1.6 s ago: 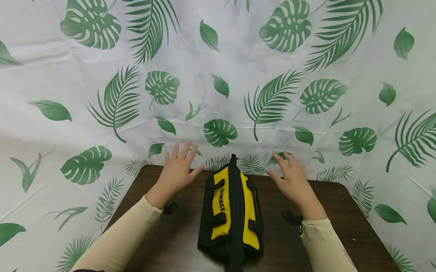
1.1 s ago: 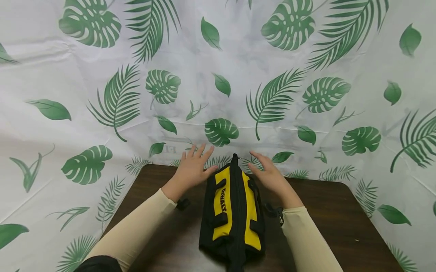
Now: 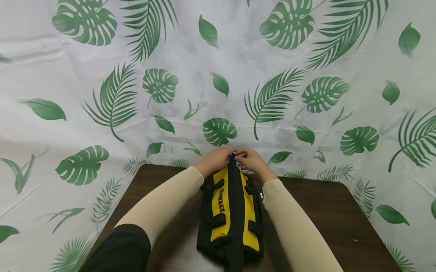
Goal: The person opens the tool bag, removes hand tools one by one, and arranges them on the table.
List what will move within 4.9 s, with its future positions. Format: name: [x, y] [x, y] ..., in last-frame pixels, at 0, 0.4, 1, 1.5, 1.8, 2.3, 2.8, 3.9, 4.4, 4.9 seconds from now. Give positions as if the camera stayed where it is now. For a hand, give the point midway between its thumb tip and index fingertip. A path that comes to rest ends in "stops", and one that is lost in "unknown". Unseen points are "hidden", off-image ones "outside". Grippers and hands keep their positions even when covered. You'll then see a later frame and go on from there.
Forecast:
left hand: [237, 154] [235, 158] [234, 158] [234, 158] [233, 158] [233, 159] [234, 158] [236, 167] [234, 190] [213, 187]
right hand: [237, 157] [237, 159] [238, 166] [240, 185] [240, 198] [239, 228] [237, 266] [241, 215] [242, 204] [256, 205]

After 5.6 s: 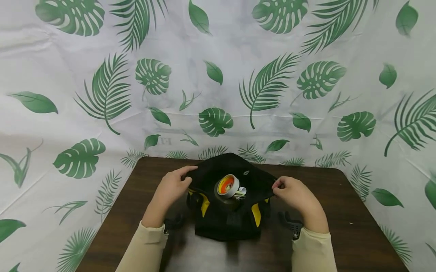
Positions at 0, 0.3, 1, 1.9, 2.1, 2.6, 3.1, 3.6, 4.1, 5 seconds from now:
white tape roll with yellow core: [228, 186] [228, 186] [228, 186] [226, 186] [226, 186] [231, 174] [251, 166] [278, 164] [281, 175] [277, 173]
left hand: [197, 171] [200, 173] [206, 177] [205, 178] [206, 179] [206, 179] [207, 179] stops
right hand: [275, 190] [269, 189] [238, 176] [232, 179] [232, 180] [238, 168] [263, 161] [292, 160] [293, 175] [289, 178]

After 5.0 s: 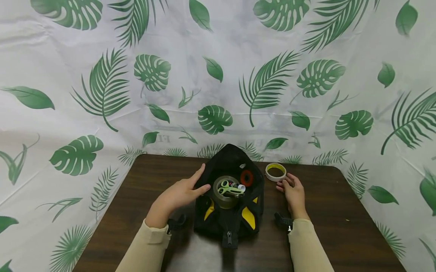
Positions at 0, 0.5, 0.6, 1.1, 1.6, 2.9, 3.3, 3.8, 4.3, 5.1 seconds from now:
orange tape roll: [247, 178] [247, 178] [247, 178] [247, 178] [247, 178] hidden hidden hidden [231, 174] [227, 170]
right hand: [287, 176] [287, 177] [288, 177] [279, 158] [232, 156] [231, 169] [231, 171] stops

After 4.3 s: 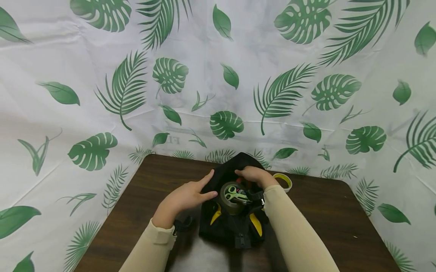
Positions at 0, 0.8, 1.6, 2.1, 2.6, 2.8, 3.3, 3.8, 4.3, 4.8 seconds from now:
orange tape roll: [240, 180] [236, 176] [240, 168] [255, 166] [299, 170] [311, 170] [308, 186] [302, 190] [305, 187] [299, 188]
right hand: [241, 178] [240, 179] [245, 171] [264, 165] [308, 171] [321, 170] [316, 184] [309, 190] [312, 191] [316, 188]

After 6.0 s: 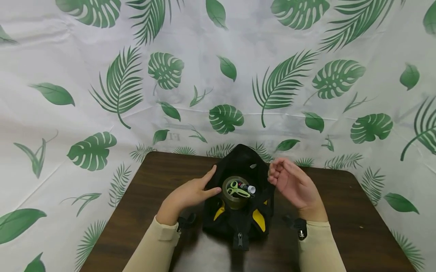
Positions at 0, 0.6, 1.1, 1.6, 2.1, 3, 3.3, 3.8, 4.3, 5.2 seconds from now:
light green scissors: [238, 190] [238, 190] [238, 190] [235, 190] [236, 188] [245, 163] [257, 162] [295, 156] [321, 173] [324, 182]
right hand: [281, 164] [234, 166] [237, 185] [239, 192] [242, 185] [258, 157] [273, 159] [313, 167] [334, 185] [330, 193]

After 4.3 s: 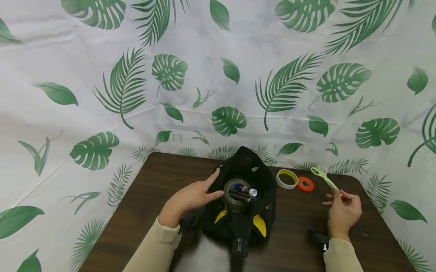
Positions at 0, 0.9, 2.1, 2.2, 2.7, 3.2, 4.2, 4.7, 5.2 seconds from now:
light green scissors: [324, 177] [327, 186] stops
right hand: [337, 189] [334, 197] [332, 189] [327, 189] [300, 185] [272, 173] [239, 171] [240, 185] [243, 185]

